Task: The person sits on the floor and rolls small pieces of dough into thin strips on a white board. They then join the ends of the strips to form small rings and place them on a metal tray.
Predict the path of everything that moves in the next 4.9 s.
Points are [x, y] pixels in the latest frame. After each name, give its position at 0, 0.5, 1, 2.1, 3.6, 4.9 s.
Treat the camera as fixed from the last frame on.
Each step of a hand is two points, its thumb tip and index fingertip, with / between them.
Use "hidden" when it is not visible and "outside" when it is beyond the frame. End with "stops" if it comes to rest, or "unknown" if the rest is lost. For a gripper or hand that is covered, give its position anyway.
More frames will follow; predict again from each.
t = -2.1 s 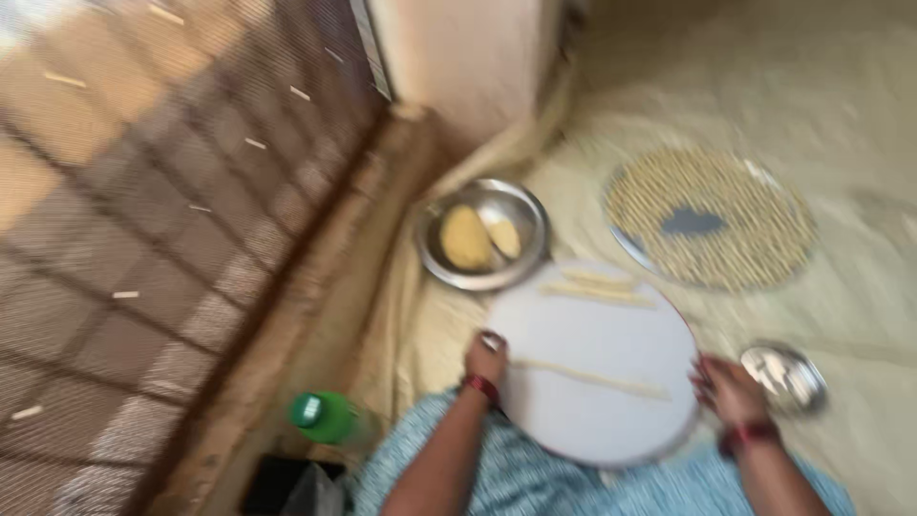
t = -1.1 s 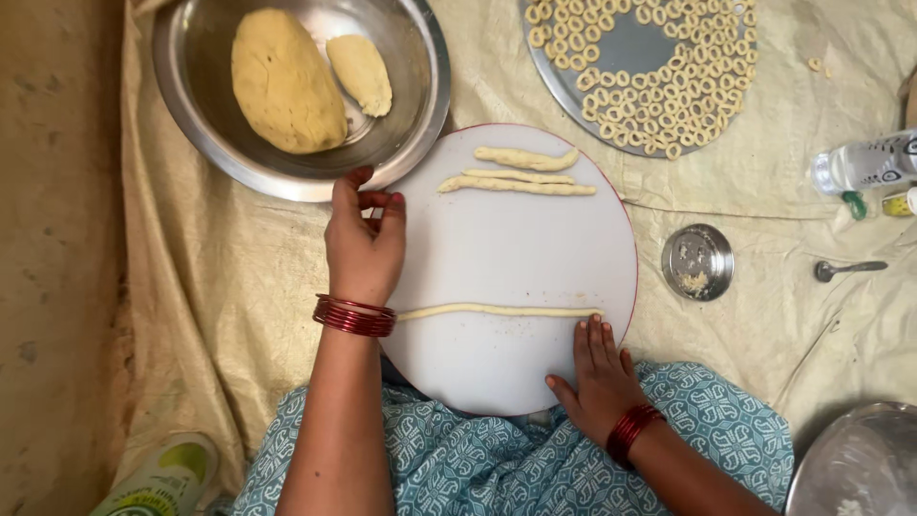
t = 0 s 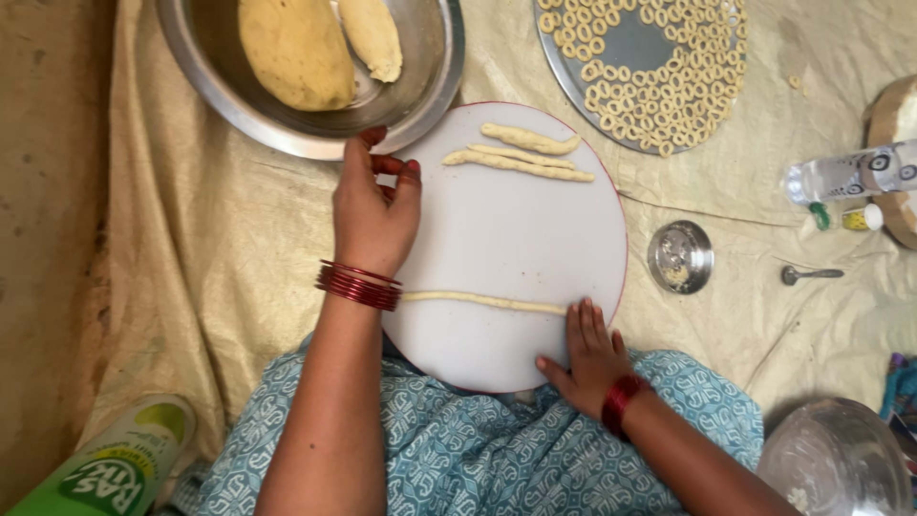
long thin dough strip: [483, 300] [496, 258] [507, 247] [516, 249] stops
right hand: [543, 351]/[577, 300] [585, 256]/[608, 232] [526, 357]/[568, 310] [503, 334]/[550, 287] [469, 381]/[504, 318] [470, 358]/[456, 298]

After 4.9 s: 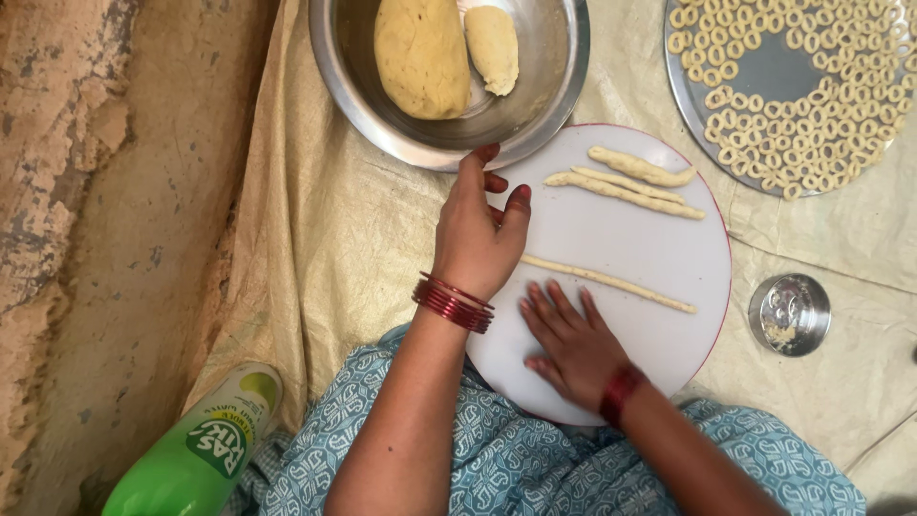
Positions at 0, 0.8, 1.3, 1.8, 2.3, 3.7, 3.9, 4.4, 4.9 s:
long thin dough strip: [599, 277] [598, 272] [597, 290] [593, 278] [584, 288] [596, 297] [613, 269] [594, 313] [621, 249]
left hand: [526, 191]/[493, 147] [524, 190]/[493, 143] [525, 225]/[500, 192] [518, 219]/[488, 191] [516, 214]/[478, 193] stops
right hand: [528, 372]/[525, 310] [532, 345]/[575, 294] [552, 336]/[593, 280] [556, 322]/[599, 269] [523, 318]/[563, 263] [525, 321]/[560, 264] [542, 269]/[585, 216] [516, 342]/[551, 286] [534, 226]/[587, 181]

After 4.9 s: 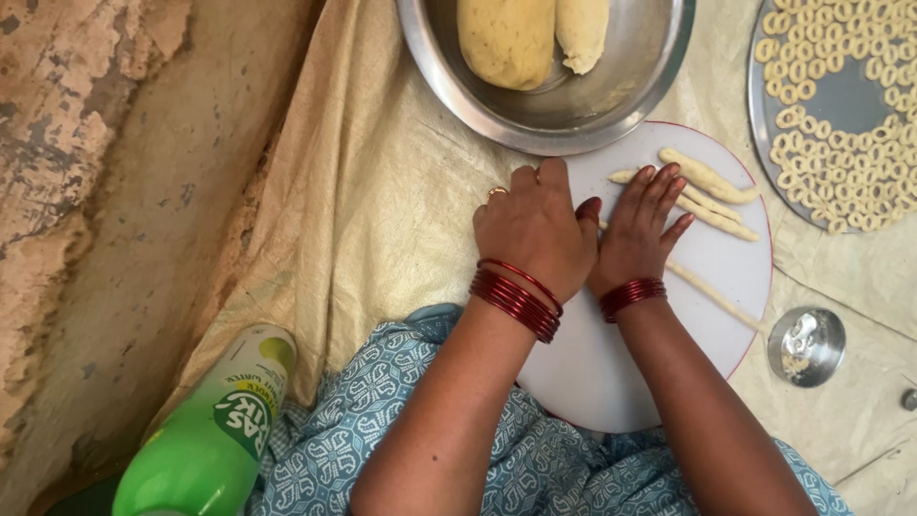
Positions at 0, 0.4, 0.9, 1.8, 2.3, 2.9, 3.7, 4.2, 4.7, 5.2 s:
long thin dough strip: [671, 265] [626, 326] [647, 313] [662, 286] [641, 315] [674, 262] [651, 276] [641, 278] [646, 287] [641, 287]
left hand: [594, 208]/[555, 182] [594, 205]/[553, 184] [600, 205]/[558, 182] [593, 207]/[553, 183] [598, 208]/[557, 182] [598, 207]/[557, 188] [590, 207]/[552, 176] [587, 201]/[546, 176] [586, 205]/[547, 181] [575, 211]/[541, 175]
right hand: [581, 226]/[647, 189] [535, 347]/[571, 292] [558, 285]/[609, 233] [576, 292]/[628, 244] [537, 356]/[573, 297] [571, 248]/[618, 197] [538, 245]/[594, 192] [522, 342]/[553, 285] [564, 366]/[590, 307] [549, 356]/[594, 306]

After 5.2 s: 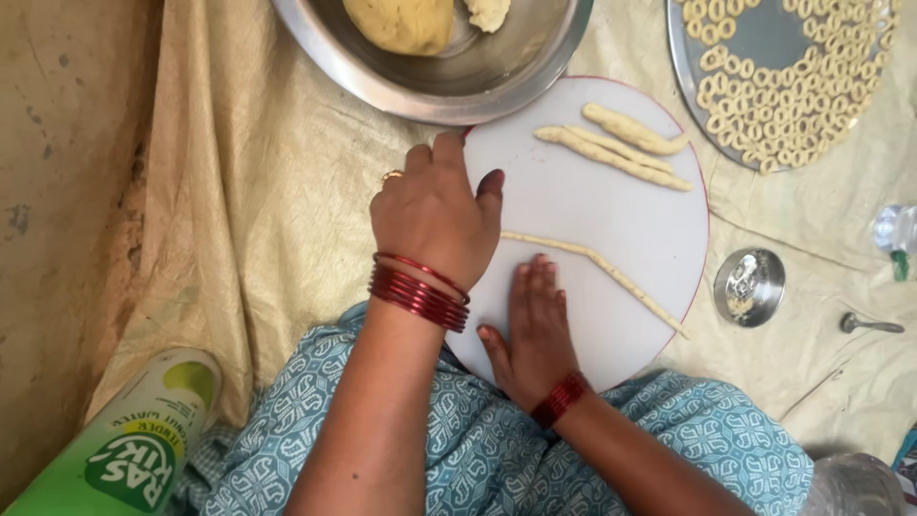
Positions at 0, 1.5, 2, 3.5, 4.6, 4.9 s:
long thin dough strip: [585, 252] [604, 236] [576, 220] [570, 280] [546, 276] [554, 257]
short thin dough strip: hidden hidden hidden [628, 217] [646, 197] [646, 197]
left hand: [496, 182]/[456, 144] [520, 175]/[477, 142] [512, 179]/[474, 143] [534, 208]/[539, 195] [499, 216]/[489, 214] [514, 218]/[484, 188]
right hand: [498, 335]/[540, 277] [539, 255]/[587, 193] [650, 276]/[668, 253] [660, 268]/[660, 245] [550, 330]/[598, 272] [554, 285]/[609, 236]

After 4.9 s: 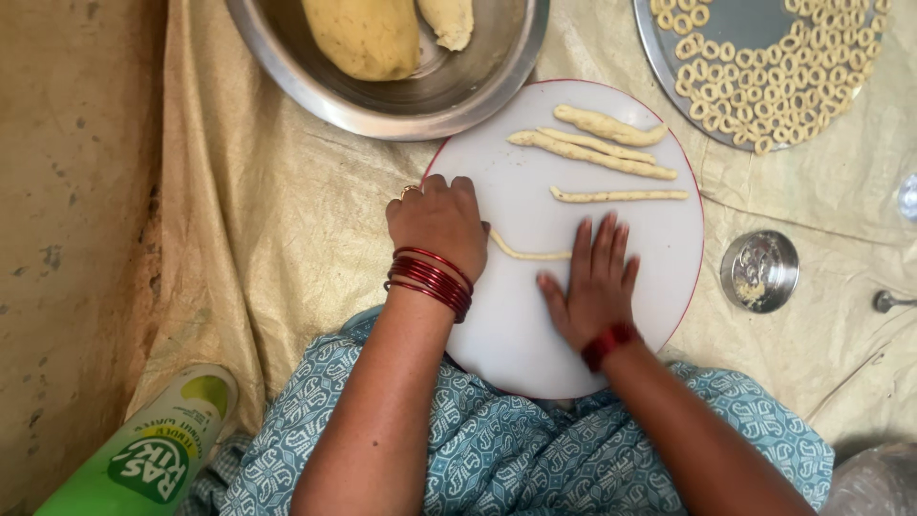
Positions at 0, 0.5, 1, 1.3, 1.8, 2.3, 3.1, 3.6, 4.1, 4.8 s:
long thin dough strip: [539, 257] [540, 274] [534, 281] [538, 278] [540, 233] [542, 264] [544, 253] [550, 249] [547, 250] [543, 227]
right hand: [541, 284]/[591, 231] [527, 322]/[568, 268] [532, 338]/[572, 280] [551, 354]/[590, 300] [559, 275]/[610, 226] [570, 353]/[612, 303] [575, 334]/[626, 277] [581, 279]/[634, 239] [575, 329]/[623, 279] [572, 289]/[617, 237]

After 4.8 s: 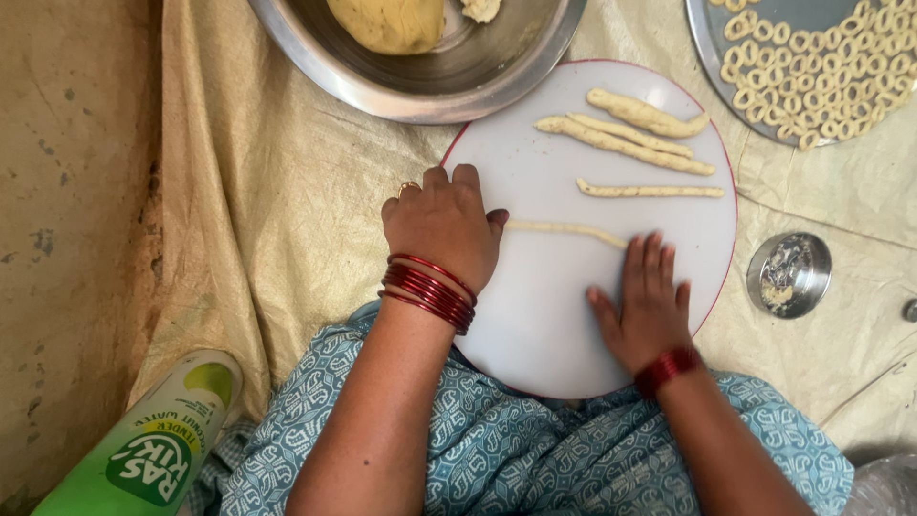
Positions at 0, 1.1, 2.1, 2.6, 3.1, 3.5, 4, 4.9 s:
long thin dough strip: [565, 228] [564, 242] [557, 243] [574, 247] [577, 231] [580, 258] [616, 322] [600, 366]
left hand: [503, 218]/[461, 194] [502, 216]/[460, 195] [500, 214]/[457, 193] [500, 204]/[459, 181] [489, 199]/[459, 171] [522, 280]/[512, 259] [551, 328]/[548, 322] [569, 365]/[544, 373]
right hand: [590, 297]/[643, 244] [573, 310]/[615, 261] [532, 352]/[568, 289] [491, 307]/[521, 235] [490, 330]/[520, 261] [589, 385]/[585, 374] [601, 388]/[603, 350] [571, 382]/[567, 365]

